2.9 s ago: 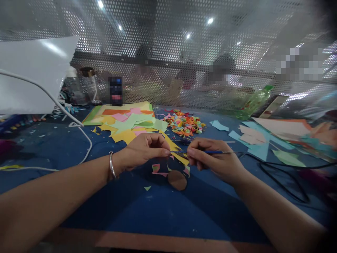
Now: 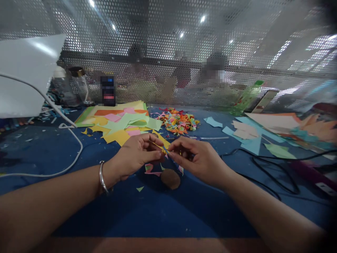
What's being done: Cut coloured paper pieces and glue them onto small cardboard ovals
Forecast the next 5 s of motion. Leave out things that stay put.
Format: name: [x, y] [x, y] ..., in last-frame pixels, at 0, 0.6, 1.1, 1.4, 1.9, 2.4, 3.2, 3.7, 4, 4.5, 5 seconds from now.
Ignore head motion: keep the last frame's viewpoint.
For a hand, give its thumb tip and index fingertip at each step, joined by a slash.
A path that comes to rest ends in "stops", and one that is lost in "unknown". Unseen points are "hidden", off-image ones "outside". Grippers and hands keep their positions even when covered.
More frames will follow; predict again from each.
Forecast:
small yellow paper strip: [162, 150] [163, 152] [164, 151] [164, 154] [164, 153] [166, 155] [168, 157] [173, 158] hidden hidden hidden
pink and green folded paper piece: [149, 167] [149, 167] [149, 167] [149, 167] [149, 167] [149, 167] [149, 167] [148, 167] [154, 159] [162, 149] [165, 149]
left hand: [167, 154]/[161, 146] [167, 159]/[165, 151] [167, 153]/[164, 147] [167, 159]/[163, 149] [165, 157]/[160, 148] [167, 160]/[163, 151] [155, 157]/[155, 157] [149, 162]/[148, 165] [155, 158]/[153, 161] [160, 149]/[158, 153] [164, 149]/[160, 152]
right hand: [170, 154]/[170, 156] [169, 159]/[166, 160] [169, 157]/[169, 157] [168, 157]/[168, 159] [169, 156]/[168, 156] [169, 158]/[166, 157] [172, 160]/[170, 161] [175, 162]/[171, 163] [173, 156]/[172, 158] [168, 156]/[169, 158] [166, 155]/[168, 158]

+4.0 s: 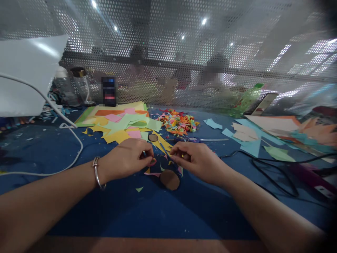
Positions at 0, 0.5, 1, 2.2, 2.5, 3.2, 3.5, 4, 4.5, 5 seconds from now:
pink and green folded paper piece: [154, 160] [162, 150] [164, 150] [166, 156] [165, 157] [165, 161] [165, 161] [164, 164] [160, 171] [162, 174]
left hand: [154, 158]/[152, 162] [160, 149]/[158, 153] [164, 150]/[160, 153] [165, 154]/[160, 157] [158, 158]/[162, 155] [160, 160]/[167, 150] [162, 155]/[166, 149] [166, 157]/[164, 146] stops
right hand: [173, 157]/[172, 159] [167, 157]/[169, 159] [166, 156]/[168, 159] [172, 155]/[169, 158] [170, 158]/[168, 162] [171, 160]/[169, 162] [171, 159]/[169, 162] [170, 163]/[166, 163] [168, 170]/[163, 169] [170, 174]/[164, 172]

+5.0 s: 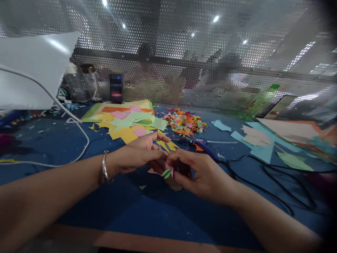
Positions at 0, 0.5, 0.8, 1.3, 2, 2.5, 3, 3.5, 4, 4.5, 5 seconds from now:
pink and green folded paper piece: [168, 173] [174, 158] [174, 158] [172, 161] stops
left hand: [171, 158]/[170, 144] [173, 152]/[168, 142] [175, 159]/[171, 146] [173, 158]/[169, 145] [165, 157]/[170, 162] [174, 160]/[171, 156] [166, 156]/[170, 159] [168, 160]/[171, 162] [171, 161]/[171, 159] [164, 158]/[169, 158] [167, 159]/[170, 158]
right hand: [175, 174]/[169, 171] [181, 161]/[176, 160] [180, 161]/[175, 161] [178, 162]/[173, 162] [179, 163]/[173, 163] [179, 164]/[174, 164] [179, 164]/[177, 165] [179, 162]/[175, 164] [179, 162]/[176, 161] [176, 161]/[174, 163] [175, 160]/[173, 160]

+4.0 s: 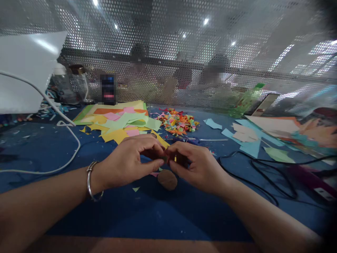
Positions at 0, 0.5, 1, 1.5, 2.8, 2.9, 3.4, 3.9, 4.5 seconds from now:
pink and green folded paper piece: [165, 162] [163, 161] [163, 161] [162, 161] [163, 160] [162, 160] [162, 167] [162, 173] [153, 145]
dark blue glue gun: [193, 141] [193, 141] [193, 141] [193, 141] [193, 141] [193, 141] [193, 141] [193, 141] [198, 147]
left hand: [162, 161]/[163, 159] [156, 159]/[161, 159] [159, 160]/[162, 158] [157, 160]/[160, 158] [160, 164]/[161, 163] [158, 164]/[160, 162] [160, 170]/[160, 166] [159, 178]/[159, 176] [152, 147]/[148, 144]
right hand: [171, 162]/[168, 161] [168, 162]/[166, 164] [167, 160]/[165, 161] [165, 162]/[163, 162] [166, 163]/[165, 167] [166, 163]/[164, 167] [165, 167]/[165, 172] [167, 173]/[166, 179] [190, 141]/[192, 143]

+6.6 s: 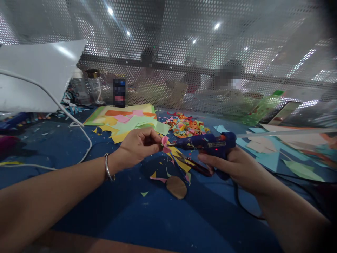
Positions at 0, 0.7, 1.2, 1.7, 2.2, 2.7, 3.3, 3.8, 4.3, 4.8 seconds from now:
pink and green folded paper piece: [165, 145] [166, 145] [166, 146] [166, 146] [165, 145] [169, 144] [168, 144] [157, 129] stops
dark blue glue gun: [211, 144] [211, 146] [212, 146] [212, 147] [211, 144] [206, 148] [201, 147] stops
left hand: [165, 149]/[160, 145] [166, 150]/[161, 146] [164, 150]/[161, 147] [166, 150]/[162, 148] [165, 149]/[161, 146] [168, 149]/[165, 147] [168, 146]/[164, 144] [158, 131]/[153, 130] [156, 132]/[153, 130] [156, 133]/[154, 132]
right hand: [196, 155]/[210, 171] [197, 159]/[209, 171] [196, 159]/[209, 170] [197, 159]/[211, 171] [197, 156]/[207, 169] [198, 148]/[212, 162] [194, 152]/[195, 155] [191, 159]/[190, 162] [169, 148]/[166, 147] [163, 146]/[163, 149]

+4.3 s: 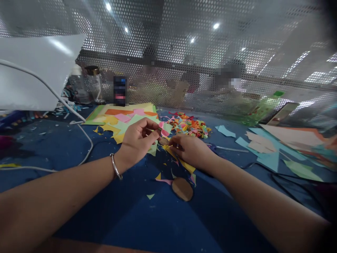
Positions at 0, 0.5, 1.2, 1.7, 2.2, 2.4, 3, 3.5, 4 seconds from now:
pink and green folded paper piece: [163, 129] [164, 130] [173, 145] [176, 147] stops
left hand: [163, 132]/[159, 131] [163, 133]/[160, 132] [171, 148]/[169, 147] [171, 150]/[172, 150] stops
right hand: [174, 148]/[170, 147] [168, 146]/[167, 150] [187, 145]/[186, 147] [184, 147]/[184, 149] stops

